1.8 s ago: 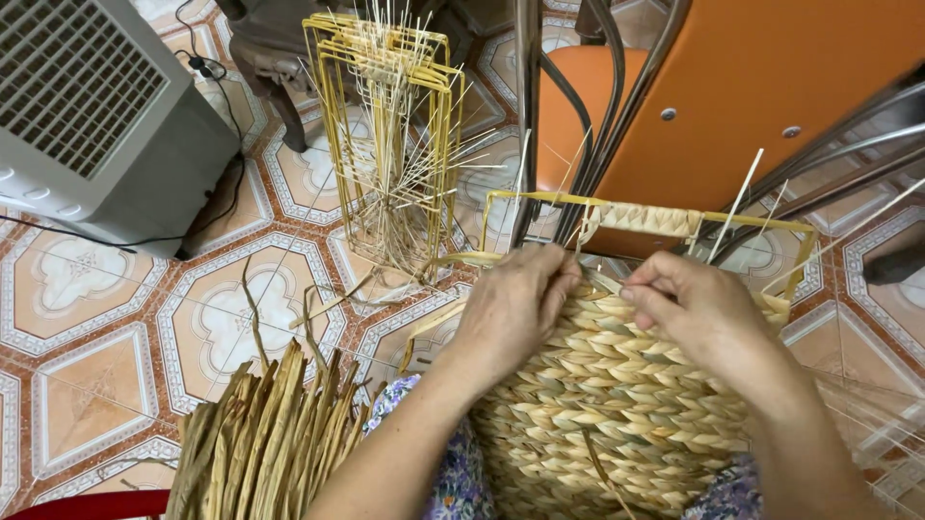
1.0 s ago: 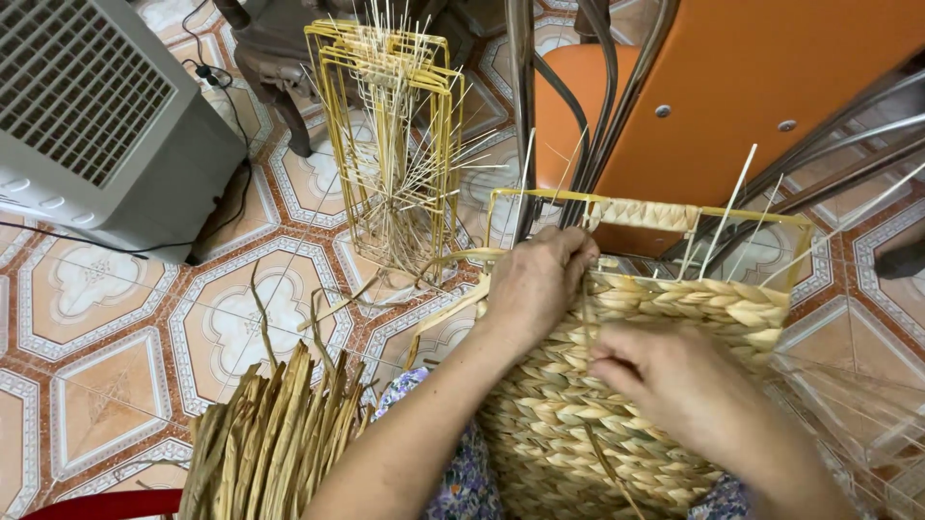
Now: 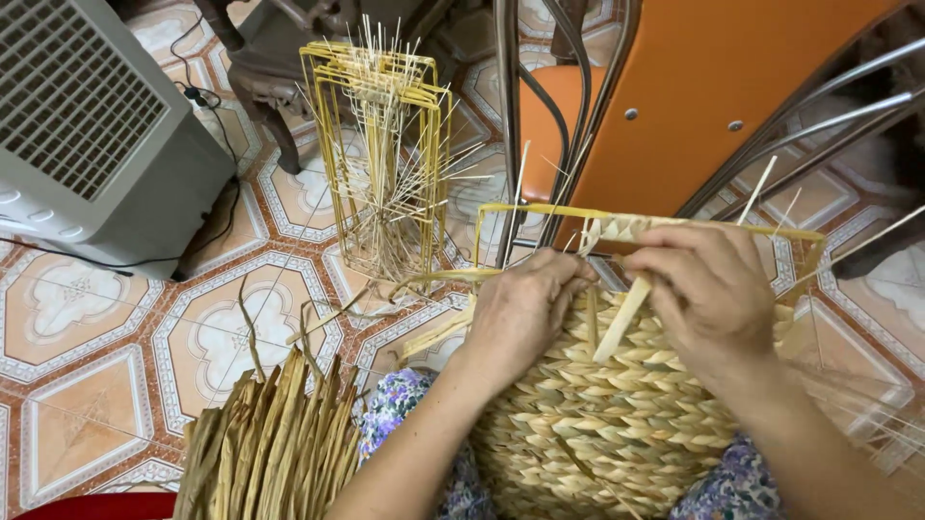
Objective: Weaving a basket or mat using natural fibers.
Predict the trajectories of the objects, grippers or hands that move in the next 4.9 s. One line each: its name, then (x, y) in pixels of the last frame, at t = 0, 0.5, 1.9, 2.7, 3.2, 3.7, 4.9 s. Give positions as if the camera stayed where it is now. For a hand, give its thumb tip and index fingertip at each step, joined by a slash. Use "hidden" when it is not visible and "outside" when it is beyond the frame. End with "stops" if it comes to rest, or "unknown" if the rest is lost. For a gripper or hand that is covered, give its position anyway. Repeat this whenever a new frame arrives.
woven basket panel on yellow wire frame: (627, 381) (629, 380) (633, 353) (642, 354) (644, 356) (639, 356) (625, 354)
flat dried fiber strand: (627, 311) (634, 277) (603, 256) (606, 286) (603, 287) (600, 288) (598, 270)
left hand: (580, 279)/(584, 272) (584, 282)/(575, 268) (563, 291)/(557, 278) (548, 359)/(575, 305) (544, 348)/(572, 302) (540, 352)/(570, 306) (578, 305)/(556, 299)
right hand: (645, 262)/(641, 252) (632, 238)/(636, 226) (612, 228)/(598, 236) (635, 236)/(606, 243) (623, 246)/(591, 246) (611, 258)/(584, 260) (593, 274)/(575, 281)

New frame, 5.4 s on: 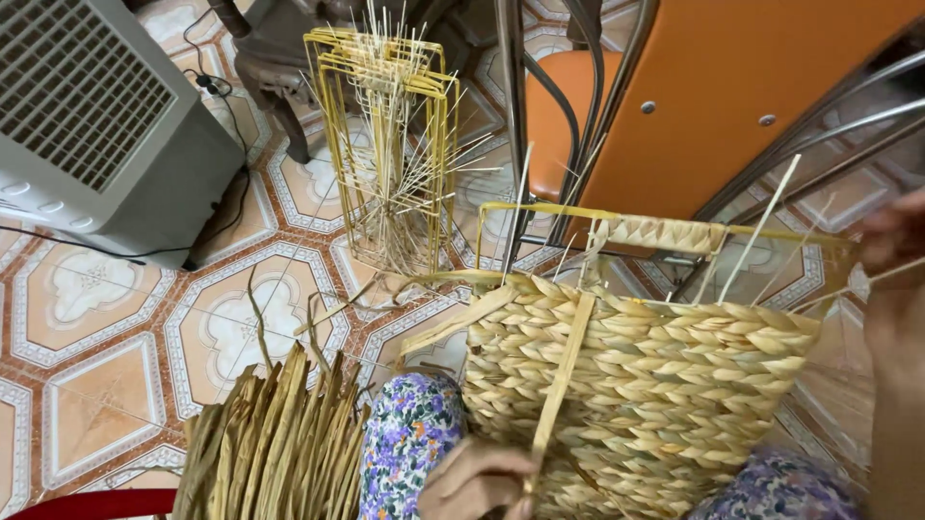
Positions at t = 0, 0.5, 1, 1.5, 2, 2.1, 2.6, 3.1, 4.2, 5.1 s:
woven basket panel on yellow wire frame: (629, 378) (628, 389) (631, 389) (629, 391) (628, 390) (626, 396) (622, 378) (629, 368) (635, 340) (637, 351)
flat dried fiber strand: (561, 383) (560, 385) (568, 384) (579, 318) (559, 338) (563, 347) (767, 148) (707, 113) (613, 225) (616, 267)
left hand: (533, 483)/(517, 492) (549, 342)/(539, 336) (580, 277)/(565, 281) (571, 342)/(554, 339) (540, 369)/(536, 365) (561, 355)/(559, 354) (581, 278)/(576, 271) (583, 282)/(583, 270) (556, 279)/(552, 269) (557, 309)/(577, 292)
right hand: (894, 215)/(868, 232) (614, 326)/(623, 286) (604, 308)/(619, 280) (609, 302)/(619, 289) (608, 308)/(613, 287) (594, 330)/(589, 292) (746, 197)/(733, 174) (740, 222)/(715, 222) (616, 230)/(632, 210) (664, 239)/(644, 230)

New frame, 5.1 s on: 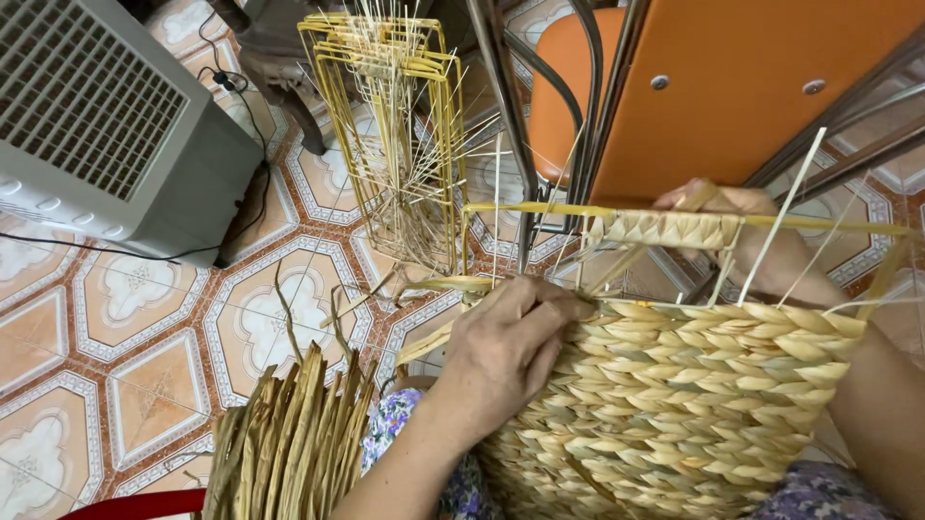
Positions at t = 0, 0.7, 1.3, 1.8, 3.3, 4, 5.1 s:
woven basket panel on yellow wire frame: (658, 378) (670, 368) (667, 369) (665, 392) (657, 420) (671, 388) (654, 391)
flat dried fiber strand: (636, 253) (613, 270) (615, 263) (610, 320) (604, 176) (567, 189) (621, 244)
left hand: (561, 328)/(582, 309) (579, 338)/(595, 304) (598, 317)/(586, 307) (601, 311)/(606, 281) (592, 313)/(612, 286) (585, 316)/(592, 298) (580, 310)/(565, 305)
right hand: (692, 218)/(668, 208) (608, 263)/(585, 269) (603, 279)/(577, 272) (805, 344)/(796, 314) unknown

